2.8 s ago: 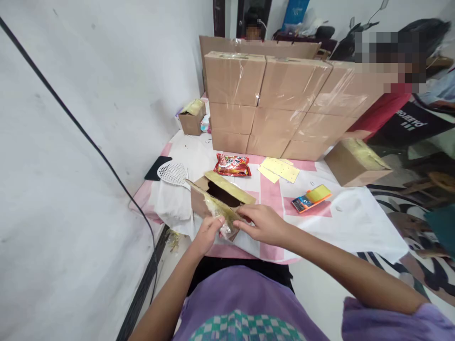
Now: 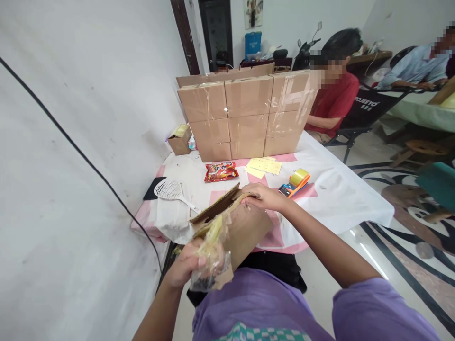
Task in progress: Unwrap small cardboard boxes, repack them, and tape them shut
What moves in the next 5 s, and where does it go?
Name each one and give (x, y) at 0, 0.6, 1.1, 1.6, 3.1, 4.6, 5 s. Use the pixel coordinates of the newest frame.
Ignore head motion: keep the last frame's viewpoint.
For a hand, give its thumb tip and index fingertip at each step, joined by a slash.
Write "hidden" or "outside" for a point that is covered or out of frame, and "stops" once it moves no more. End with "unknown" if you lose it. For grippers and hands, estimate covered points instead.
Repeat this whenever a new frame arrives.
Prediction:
small open cardboard box: (237, 227) (264, 214) (240, 183) (234, 184) stops
strip of yellowish clear packing tape: (208, 253) (195, 260) (137, 234) (185, 235) (225, 238) (226, 234) (222, 226)
right hand: (244, 198)/(245, 203) (275, 190)/(275, 195) (254, 179)/(255, 184) (215, 213)/(211, 213) (222, 243)/(216, 219) (231, 225)/(219, 225) (224, 228)/(216, 226)

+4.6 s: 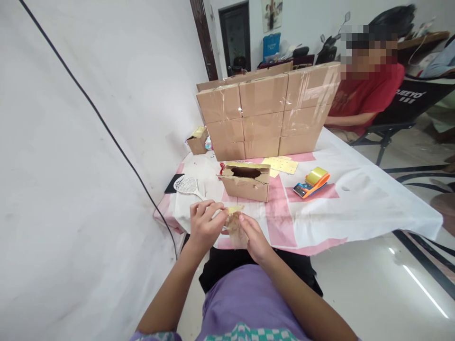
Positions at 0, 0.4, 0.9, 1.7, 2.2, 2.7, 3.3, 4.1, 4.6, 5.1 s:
strip of yellowish clear packing tape: (234, 224) (231, 216) (234, 218) (234, 220) (236, 226) (221, 240) (189, 245) hidden hidden hidden
left hand: (224, 212)/(228, 215) (228, 215)/(231, 204) (228, 222)/(235, 216) (228, 226)/(229, 218) (230, 231)/(231, 226) (222, 244)/(224, 245) (194, 242)/(194, 245) (192, 204)/(190, 200) (236, 182)/(238, 182) (222, 174)/(224, 170)
right hand: (239, 214)/(228, 215) (232, 218)/(225, 216) (233, 219)/(228, 213) (238, 217)/(233, 222) (231, 228)/(234, 216) (220, 239)/(222, 245) (232, 216)/(234, 215) (279, 183)/(279, 188) (266, 176)/(265, 179) (237, 203)/(234, 190)

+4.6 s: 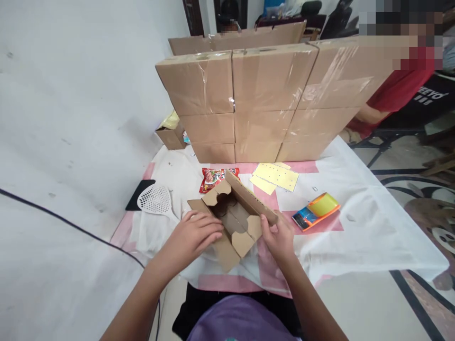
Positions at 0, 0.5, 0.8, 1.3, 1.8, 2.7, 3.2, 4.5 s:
small open cardboard box: (235, 218) (230, 216) (243, 223) (239, 207) (238, 213) (255, 215) (250, 213) (255, 216)
left hand: (220, 233)/(224, 228) (199, 220)/(204, 210) (208, 227)/(223, 221) (208, 218)/(224, 210) (207, 218)/(207, 209) (234, 244)/(232, 261) (219, 228)/(218, 244) (234, 239)/(234, 246)
right hand: (264, 217)/(263, 220) (222, 267)/(216, 250) (244, 280)/(239, 273) (264, 234)/(281, 220) (264, 238)/(263, 234) (232, 236)/(228, 225) (227, 238)/(226, 227) (231, 244)/(227, 224)

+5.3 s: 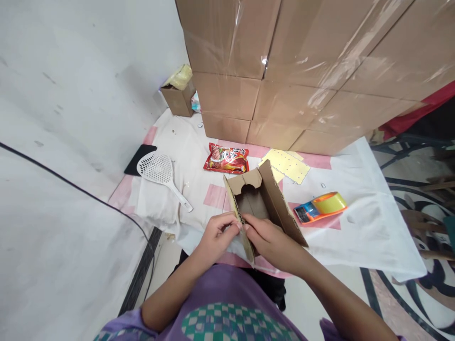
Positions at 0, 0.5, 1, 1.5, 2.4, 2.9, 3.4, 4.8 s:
small open cardboard box: (262, 210) (270, 213) (259, 211) (260, 211) (255, 277) (242, 277) (243, 268) (248, 295)
left hand: (240, 223)/(238, 235) (248, 225)/(241, 238) (234, 215)/(225, 228) (250, 248)/(238, 262) (238, 305)/(234, 313) (232, 299)/(229, 316) (226, 286)/(214, 309) (222, 330)/outside
right hand: (244, 224)/(232, 219) (245, 211)/(246, 223) (251, 220)/(242, 218) (248, 239)/(242, 207) (236, 310)/(228, 265) (241, 301)/(244, 314) (247, 281)/(257, 307) (232, 310)/(242, 297)

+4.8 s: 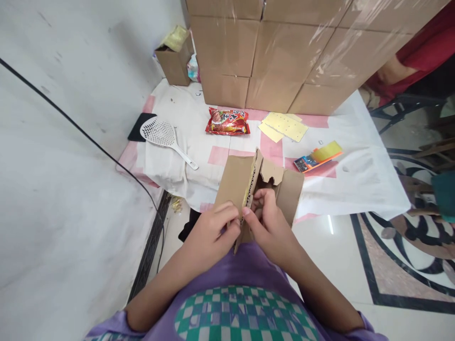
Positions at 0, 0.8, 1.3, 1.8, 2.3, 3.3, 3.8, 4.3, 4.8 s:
small open cardboard box: (257, 197) (256, 203) (250, 187) (252, 179) (255, 179) (254, 193) (253, 205) (257, 219) (260, 224)
left hand: (237, 222)/(232, 235) (242, 212)/(233, 221) (240, 181)/(231, 190) (245, 172)/(230, 189) (247, 170)/(240, 186) (230, 222)/(225, 222) (235, 220)/(227, 234) (237, 231)/(222, 245) (244, 234)/(228, 256)
right hand: (245, 208)/(252, 203) (241, 198)/(248, 165) (240, 197)/(240, 167) (240, 182)/(237, 172) (241, 186)/(241, 175) (247, 193)/(244, 176) (236, 217)/(231, 191) (240, 228)/(232, 221) (243, 231)/(253, 245)

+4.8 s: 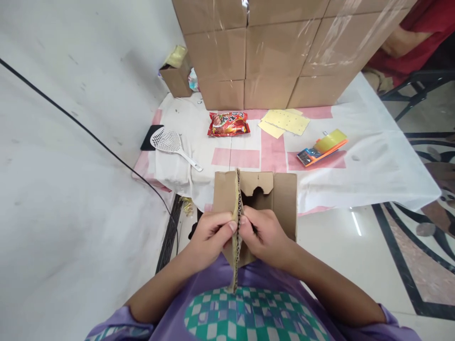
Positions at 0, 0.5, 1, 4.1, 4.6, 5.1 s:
small open cardboard box: (255, 212) (251, 202) (229, 192) (241, 171) (238, 160) (240, 152)
red snack packet: (228, 124) (228, 124) (228, 124) (228, 124) (235, 98) (249, 134)
left hand: (238, 222)/(226, 244) (245, 229)/(242, 239) (206, 180)/(218, 181) (203, 195)/(214, 186) (207, 183)/(217, 173) (234, 178)/(232, 161)
right hand: (238, 219)/(248, 232) (236, 207)/(241, 208) (243, 191)/(250, 193) unknown

